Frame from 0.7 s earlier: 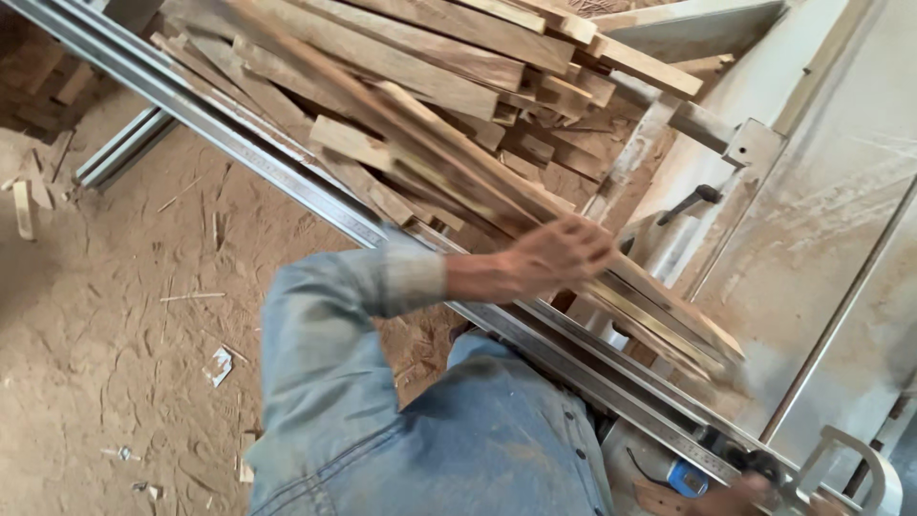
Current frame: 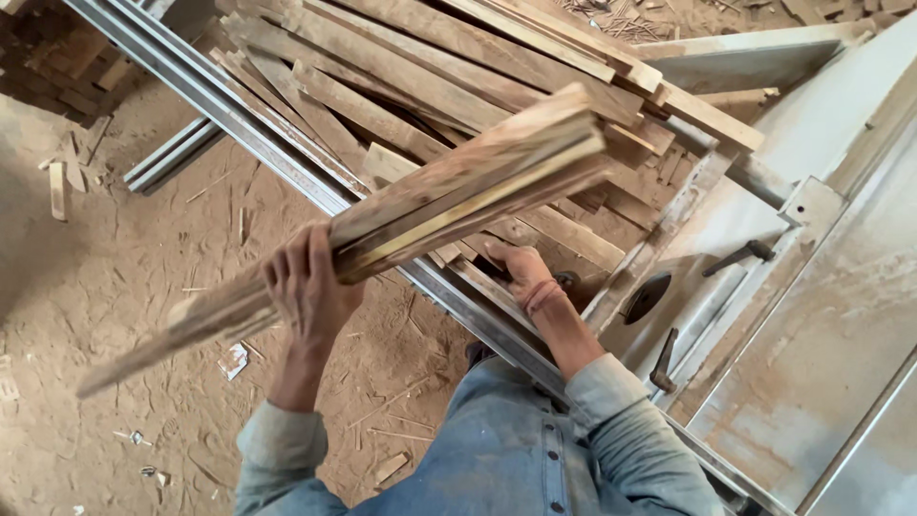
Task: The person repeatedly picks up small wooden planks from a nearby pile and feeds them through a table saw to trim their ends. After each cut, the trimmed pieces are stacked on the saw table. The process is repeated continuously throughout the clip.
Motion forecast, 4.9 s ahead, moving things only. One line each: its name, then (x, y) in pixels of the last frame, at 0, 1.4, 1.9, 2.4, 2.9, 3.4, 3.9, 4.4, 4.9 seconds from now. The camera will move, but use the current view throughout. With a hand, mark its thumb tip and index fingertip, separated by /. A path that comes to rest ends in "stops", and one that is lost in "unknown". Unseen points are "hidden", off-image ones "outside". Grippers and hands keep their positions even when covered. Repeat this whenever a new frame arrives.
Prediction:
bundle of long wooden strips: (375, 234) (360, 257) (369, 256) (396, 250) (431, 235) (469, 238) (520, 282) (490, 250) (447, 187)
long pale wooden plank: hidden hidden (339, 158) (413, 38) (411, 87) (423, 110) (423, 110) (423, 110) hidden
left hand: (369, 253)/(328, 223) (353, 299)/(300, 269) (366, 282)/(321, 257) (387, 273)/(357, 235) (417, 262)/(392, 219) (471, 268)/(458, 215) (509, 299)/(528, 254) (538, 279)/(563, 262) (481, 209)/(518, 205)
right hand: (489, 241)/(484, 246) (448, 220)/(442, 204) (484, 183)/(475, 162) (521, 215)/(515, 201) (519, 229)/(520, 215) (585, 316)/(615, 293) (604, 366)/(625, 351) (620, 356)/(671, 311) (563, 320)/(592, 285)

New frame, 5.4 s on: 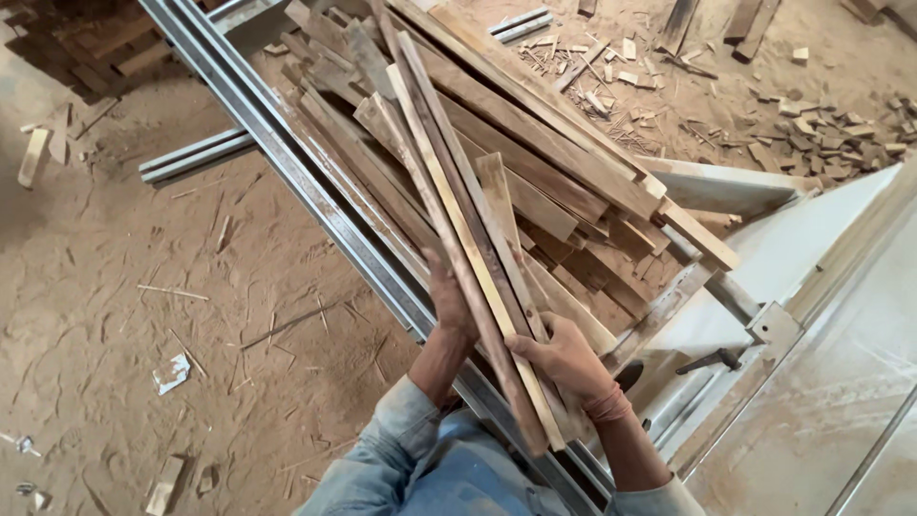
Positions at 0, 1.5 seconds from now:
bundle of long wooden strips: (461, 244) (414, 261)
left hand: (456, 254)/(485, 239) (454, 267)/(439, 261)
right hand: (513, 338)/(519, 329) (483, 252)/(526, 217)

